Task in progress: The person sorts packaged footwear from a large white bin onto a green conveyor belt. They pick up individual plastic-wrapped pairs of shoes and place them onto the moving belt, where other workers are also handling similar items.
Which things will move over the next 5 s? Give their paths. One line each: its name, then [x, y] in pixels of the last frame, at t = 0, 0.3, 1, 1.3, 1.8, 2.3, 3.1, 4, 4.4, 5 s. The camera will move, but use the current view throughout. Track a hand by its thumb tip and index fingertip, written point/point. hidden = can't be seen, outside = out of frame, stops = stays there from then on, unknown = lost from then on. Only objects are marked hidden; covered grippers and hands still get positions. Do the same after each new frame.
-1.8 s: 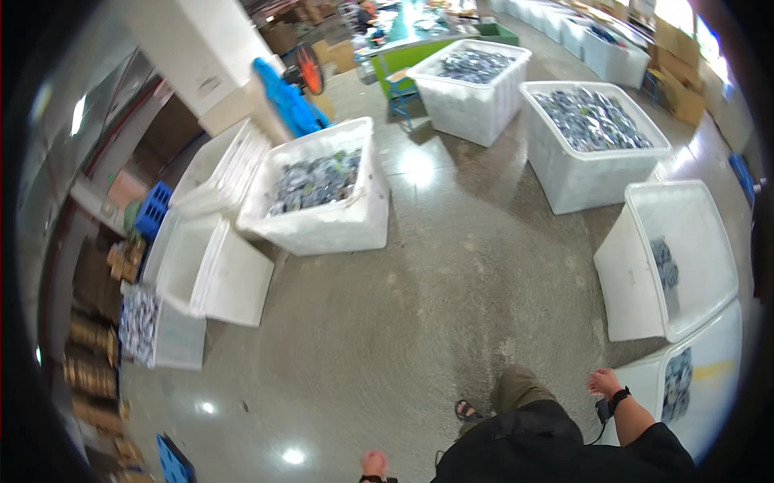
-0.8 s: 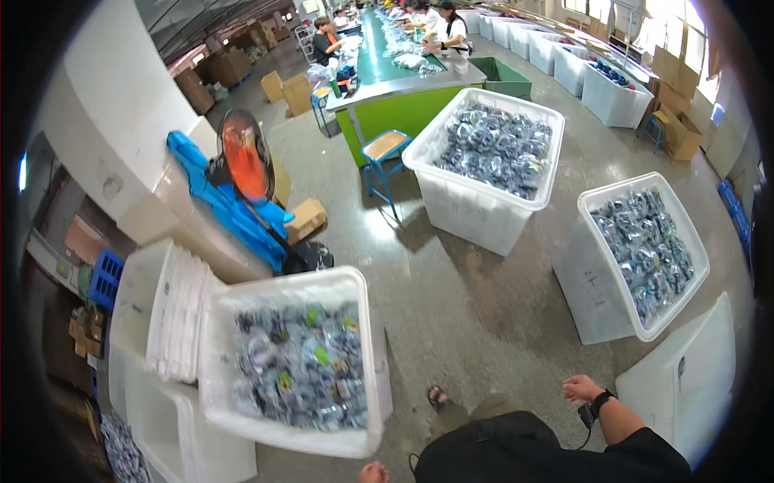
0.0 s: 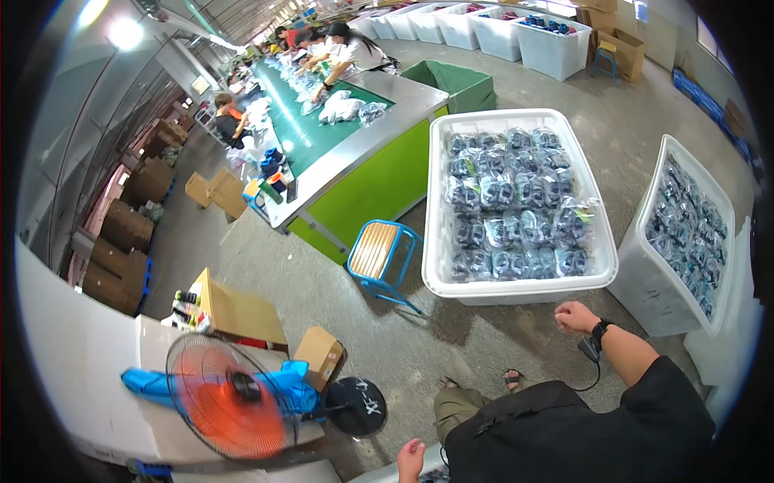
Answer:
bagged pair of blue shoes: [373, 112] [373, 112] [373, 112] [373, 112] [373, 112] [374, 112] [380, 94] [394, 137] [422, 154] [478, 170]
left hand: [420, 445]/[416, 440] [370, 372]/[367, 369] [338, 275]/[340, 277] [337, 227]/[338, 230] [344, 173]/[345, 172] [362, 120]/[358, 128] [359, 100]/[369, 103] [378, 137]/[394, 142] [413, 149]/[420, 158] [396, 146]/[404, 153]
right hand: [559, 320]/[559, 321] [528, 323]/[528, 326] [482, 320]/[484, 324] [471, 304]/[474, 306] [434, 212]/[442, 212] [412, 156]/[420, 157] [399, 124]/[403, 118] [394, 149]/[410, 148] [398, 164]/[416, 156] [471, 192]/[487, 182]

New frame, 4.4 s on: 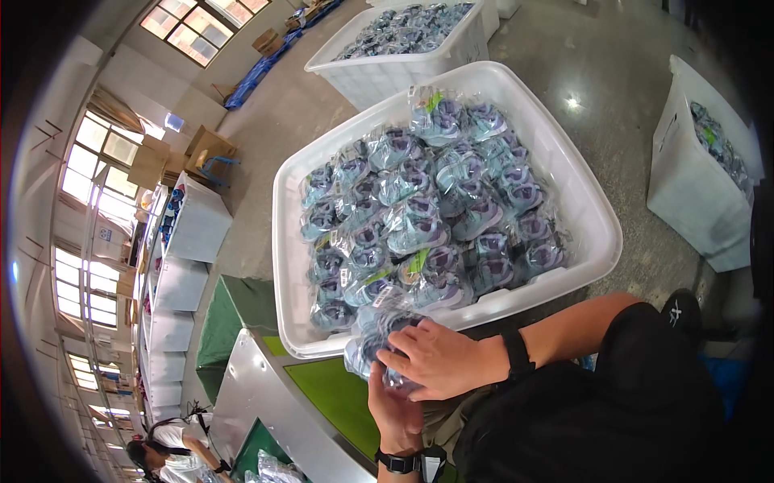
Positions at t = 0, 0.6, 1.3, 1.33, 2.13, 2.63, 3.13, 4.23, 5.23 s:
bagged pair of blue shoes: [386, 342] [419, 215] [443, 153] stops
bagged pair of blue shoes: [278, 470] [278, 470] [278, 470] [278, 470] [290, 469] [282, 456] [338, 458] [372, 408] [466, 212]
left hand: [370, 369]/[383, 356] [366, 406]/[378, 389] [318, 474]/[314, 470] [315, 473]/[311, 470] [295, 482]/outside [295, 472]/[301, 474] outside/[318, 482] [369, 442]/[341, 423] [384, 422]/[368, 404]
right hand: [414, 393]/[392, 354] [460, 224]/[441, 191] [500, 234]/[485, 219] [504, 238]/[488, 225] [507, 269]/[491, 255] [497, 287]/[482, 277] [461, 328]/[442, 319] [409, 381]/[390, 375] [511, 221]/[489, 208]

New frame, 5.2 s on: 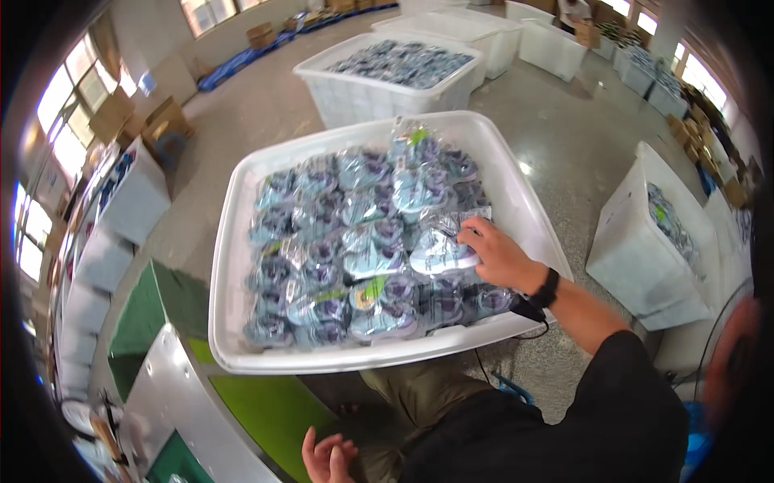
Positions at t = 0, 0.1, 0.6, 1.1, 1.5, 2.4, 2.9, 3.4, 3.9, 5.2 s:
bagged pair of blue shoes: [445, 244] [446, 239] [428, 244] stops
bagged pair of blue shoes: outside outside outside outside outside outside outside [296, 465] [340, 398] [463, 280]
left hand: [336, 451]/[314, 431] [316, 465]/[297, 449] [299, 479]/[282, 468] outside outside outside outside outside/[267, 480] [328, 436]/[293, 416] outside
right hand: [478, 261]/[461, 245] [476, 244]/[458, 232] [443, 267]/[433, 240] [454, 244]/[446, 223] [459, 262]/[449, 242] [387, 355]/[366, 342] [354, 430]/[331, 423] outside [360, 448]/[332, 434] [482, 276]/[477, 256]

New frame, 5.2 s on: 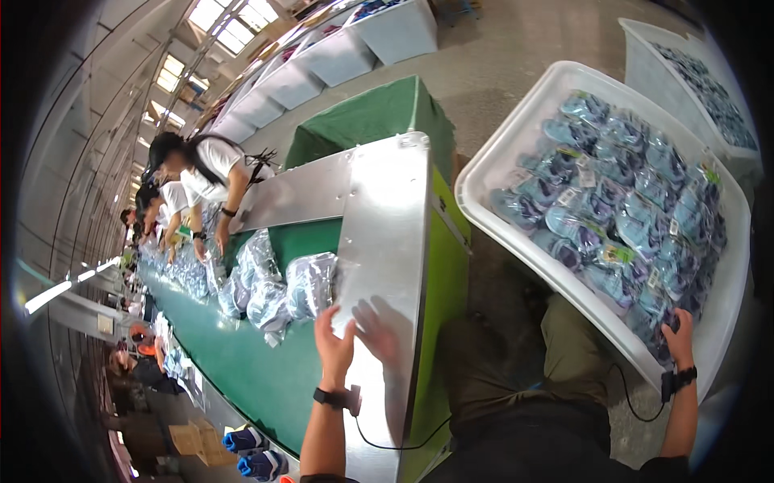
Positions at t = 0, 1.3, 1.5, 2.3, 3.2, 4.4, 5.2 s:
bagged pair of blue shoes: [311, 284] [313, 269] [311, 263] [331, 310] [578, 337] [678, 350] [678, 347]
bagged pair of blue shoes: [269, 309] [269, 309] hidden hidden hidden hidden [304, 318]
left hand: [352, 324]/[336, 310] [310, 303]/[301, 297] [315, 283]/[307, 274] [318, 346]/[309, 329] [535, 345]/[535, 313] [378, 348]/[376, 336] [297, 332]/[283, 329]
right hand: [668, 329]/[677, 310] [663, 331]/[669, 317] [650, 337]/[657, 323] [628, 333]/[632, 318] [558, 377]/[562, 349] [667, 353]/[674, 348] [688, 329]/[703, 330]

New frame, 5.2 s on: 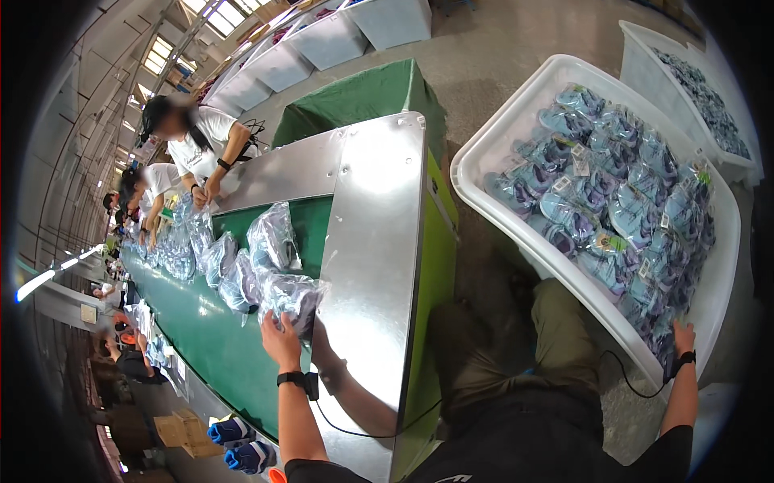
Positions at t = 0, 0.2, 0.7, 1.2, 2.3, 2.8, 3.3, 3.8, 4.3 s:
bagged pair of blue shoes: [665, 338] [666, 338] [666, 333] [692, 330] [669, 340] stops
bagged pair of blue shoes: [290, 302] [287, 307] hidden hidden [382, 303] [635, 278] [688, 295] stops
bagged pair of blue shoes: [273, 238] [273, 238] [273, 238] [273, 238] [273, 238] [273, 238] [273, 238] [273, 238] [309, 238]
left hand: [283, 316]/[268, 313] [276, 321]/[253, 323] [266, 316]/[265, 316] [304, 341]/[284, 324] [354, 334]/[351, 310] [530, 320]/[530, 291] [442, 335]/[438, 317] [324, 304]/[312, 293] [291, 246]/[291, 254]
right hand: [675, 322]/[689, 324] [678, 325]/[692, 331] [659, 346]/[673, 333] [701, 335]/[701, 315] [555, 320]/[551, 280] [633, 320]/[646, 288] [689, 326]/[695, 308] [688, 315]/[697, 295] [689, 316]/[696, 294]

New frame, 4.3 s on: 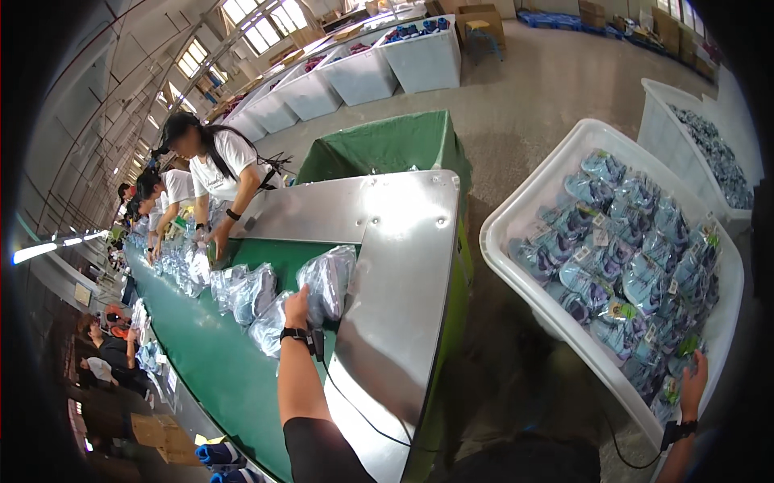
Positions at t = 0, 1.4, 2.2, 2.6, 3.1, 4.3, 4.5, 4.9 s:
bagged pair of blue shoes: [327, 281] [572, 360] [723, 316] [711, 312] stops
bagged pair of blue shoes: [271, 327] hidden hidden hidden [302, 332] [359, 367] [357, 355] [526, 371]
left hand: [307, 286]/[305, 293] [518, 373]/[508, 340] [493, 398]/[490, 384] [480, 392]/[471, 381] [322, 354]/[303, 344] [332, 392]/[308, 376] [349, 377]/[317, 362] [483, 419]/[438, 351]
right hand: [688, 374]/[697, 353] [554, 410]/[555, 389] [704, 336]/[708, 326] [690, 339]/[694, 336] [698, 343]/[704, 329] [633, 364]/[634, 342] [606, 378]/[606, 357] [559, 407]/[580, 353]

